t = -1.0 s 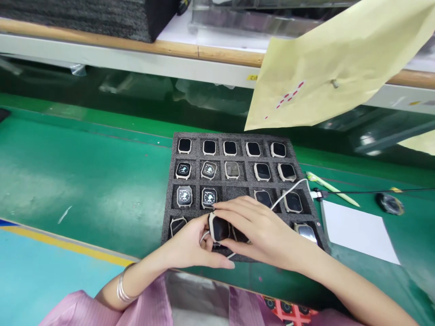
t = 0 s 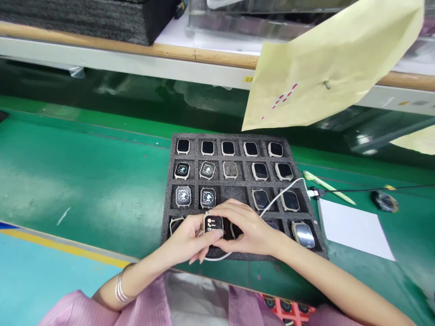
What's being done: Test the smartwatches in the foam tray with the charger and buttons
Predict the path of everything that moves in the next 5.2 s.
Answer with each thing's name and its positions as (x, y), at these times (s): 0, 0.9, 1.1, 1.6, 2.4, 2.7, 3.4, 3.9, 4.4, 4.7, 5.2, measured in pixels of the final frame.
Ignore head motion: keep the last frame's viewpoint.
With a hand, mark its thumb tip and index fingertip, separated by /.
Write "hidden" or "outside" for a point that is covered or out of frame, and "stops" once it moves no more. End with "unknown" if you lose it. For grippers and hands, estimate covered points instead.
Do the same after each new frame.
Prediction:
black watch charger with white cable: (213, 236) (211, 248) (211, 247) (214, 243) (223, 235) (244, 240) (220, 224) (215, 233) (216, 238) stops
silver square smartwatch: (214, 226) (211, 238) (212, 237) (215, 233) (238, 198) (231, 197) stops
silver square smartwatch: (260, 198) (260, 198) (260, 198) (260, 198) (262, 200) (262, 200) (248, 218) (219, 225) (218, 230) stops
left hand: (224, 230)/(217, 235) (216, 246)/(220, 257) (220, 240)/(222, 252) (227, 236)/(221, 238) (240, 253)/(236, 241) (260, 254)/(255, 249) (232, 254)/(227, 233) (231, 235)/(223, 236) (229, 233)/(220, 241) stops
right hand: (214, 236)/(209, 218) (221, 244)/(207, 225) (224, 242)/(209, 225) (213, 250)/(209, 222) (239, 203)/(233, 186) (265, 207)/(256, 193) (247, 226)/(242, 205) (220, 233)/(216, 215) (217, 244)/(216, 217) (216, 247)/(215, 216) (218, 249)/(216, 218)

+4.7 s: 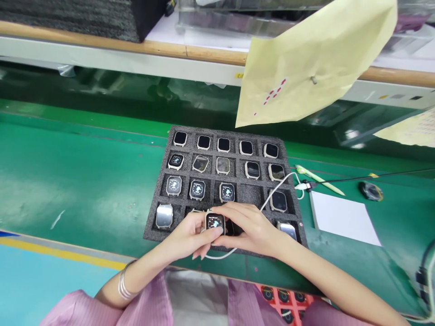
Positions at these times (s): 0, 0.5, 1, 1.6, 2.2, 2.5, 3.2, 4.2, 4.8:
black watch charger with white cable: (213, 233) (214, 234) (215, 235) (220, 223) (219, 223) (220, 225) (240, 227) (239, 246) (240, 247)
silver square smartwatch: (215, 225) (216, 226) (217, 227) (245, 169) (250, 183) (251, 196) stops
silver square smartwatch: (278, 201) (278, 201) (278, 201) (278, 201) hidden hidden (285, 202) (241, 237) (242, 239)
left hand: (225, 228)/(215, 236) (226, 229)/(218, 234) (228, 230)/(219, 235) (233, 238)/(231, 228) (230, 236)/(227, 232) (230, 237)/(228, 234) (258, 255)/(250, 237) (257, 246)/(248, 255) (257, 247)/(248, 259)
right hand: (213, 241)/(212, 212) (215, 243)/(212, 213) (217, 241)/(213, 214) (237, 226)/(229, 198) (250, 192)/(238, 180) (269, 204)/(256, 187) (280, 206)/(282, 197) (264, 232)/(254, 203) (317, 235)/(311, 231)

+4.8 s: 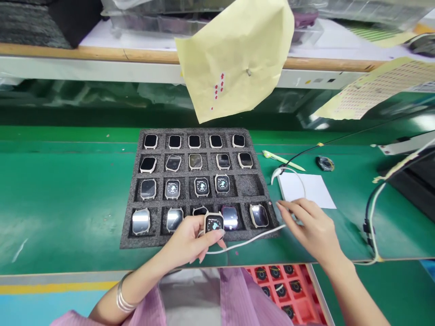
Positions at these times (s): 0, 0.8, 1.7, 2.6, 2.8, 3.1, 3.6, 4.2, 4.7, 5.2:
black watch charger with white cable: (212, 233) (215, 238) (215, 229) (215, 224) (216, 224) (211, 234) (211, 233) (212, 237) stops
silver square smartwatch: (214, 225) (220, 234) (257, 185) (252, 184) stops
silver square smartwatch: (259, 216) (259, 216) (259, 216) (263, 215) (262, 219) (218, 228) stops
left hand: (225, 229)/(221, 241) (227, 234)/(218, 241) (229, 246)/(226, 237) (228, 243)/(226, 233) (229, 250)/(228, 232) (228, 255)/(219, 235) (226, 232)/(220, 235) (225, 231)/(217, 240) stops
right hand: (280, 207)/(276, 205) (220, 243)/(213, 216) (254, 191)/(250, 175) (262, 219)/(262, 206) (259, 224)/(258, 208) (220, 234)/(215, 217) (221, 232)/(211, 212) (217, 235)/(209, 213) (214, 239)/(210, 211) (215, 242)/(209, 211)

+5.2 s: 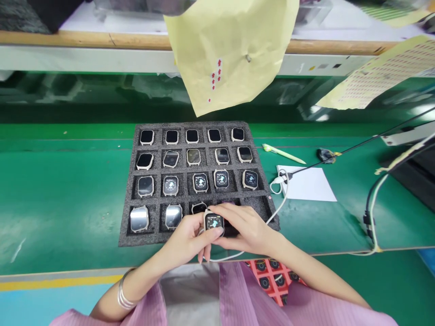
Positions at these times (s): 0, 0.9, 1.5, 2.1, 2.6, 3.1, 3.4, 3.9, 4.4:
black watch charger with white cable: (213, 232) (211, 215) (204, 229) (205, 228) (205, 224) (205, 225) (205, 226) (206, 227) (207, 228)
silver square smartwatch: (214, 224) (263, 211) (261, 202) (260, 193) stops
purple square smartwatch: (230, 214) (230, 214) (229, 209) (211, 221) (208, 215) (206, 217) (205, 218) (207, 219) (208, 220)
left hand: (224, 228)/(215, 234) (226, 229)/(222, 221) (214, 239)/(215, 235) (226, 238)/(221, 224) (218, 219)/(214, 221) (217, 220)/(210, 227) (215, 222)/(210, 230) (217, 222)/(210, 230) (219, 223)/(213, 228)
right hand: (214, 238)/(208, 207) (267, 222)/(257, 201) (231, 214)/(230, 200) (216, 231)/(206, 211) (213, 221)/(202, 205) (210, 226)/(201, 206) (210, 230)/(200, 205) (210, 231)/(200, 206) (210, 233)/(203, 207)

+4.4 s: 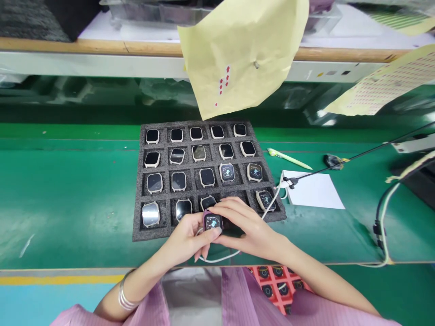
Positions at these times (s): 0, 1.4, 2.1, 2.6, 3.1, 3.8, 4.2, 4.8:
black watch charger with white cable: (211, 232) (184, 208) (180, 217) (185, 217) (182, 216) (190, 213) (183, 205) (164, 206)
purple square smartwatch: (213, 224) (232, 197) stops
silver square smartwatch: (208, 203) (212, 204) (183, 210) (188, 209) (183, 209) (192, 205) (214, 202) hidden
left hand: (223, 227)/(217, 232) (196, 227)/(194, 212) (195, 216)/(189, 221) (197, 217)/(193, 219) (190, 209)/(188, 219) (199, 208)/(196, 218) (189, 208)/(194, 208) (174, 214)/(177, 209)
right hand: (214, 237)/(208, 211) (212, 210)/(203, 195) (189, 216)/(176, 198) (191, 217)/(179, 199) (186, 217)/(177, 196) (193, 217)/(185, 196) (216, 210)/(207, 193) (193, 214)/(189, 202)

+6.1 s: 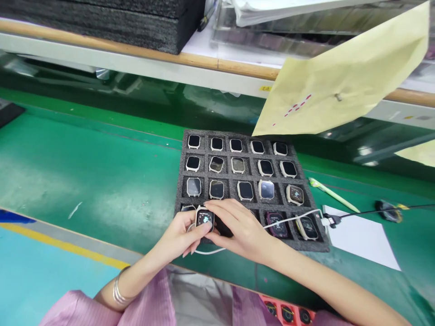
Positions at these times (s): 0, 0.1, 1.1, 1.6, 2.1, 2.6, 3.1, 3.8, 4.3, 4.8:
black watch charger with white cable: (202, 226) (204, 228) (207, 232) (187, 221) (167, 217) (184, 224) (185, 228) (186, 229) (184, 232) (181, 235)
silver square smartwatch: (205, 220) (207, 222) (210, 226) (224, 219) hidden hidden hidden hidden hidden hidden
silver square smartwatch: (188, 209) (188, 209) (188, 209) (188, 209) (189, 216) (183, 218) (182, 222) (183, 223) (181, 229) (175, 236)
left hand: (215, 223)/(207, 234) (217, 224)/(209, 235) (221, 229)/(210, 237) (199, 233)/(198, 224) (180, 227)/(181, 220) (197, 224)/(191, 229) (194, 224)/(186, 233) (196, 224)/(187, 234) (196, 230)/(186, 236) (193, 234)/(183, 238)
right hand: (209, 228)/(204, 207) (207, 229)/(203, 208) (209, 235)/(206, 214) (225, 227)/(221, 208) (194, 222)/(189, 210) (189, 225)/(182, 212) (188, 228)/(183, 214) (189, 229)/(183, 213) (188, 232)/(183, 217) (185, 235)/(180, 220)

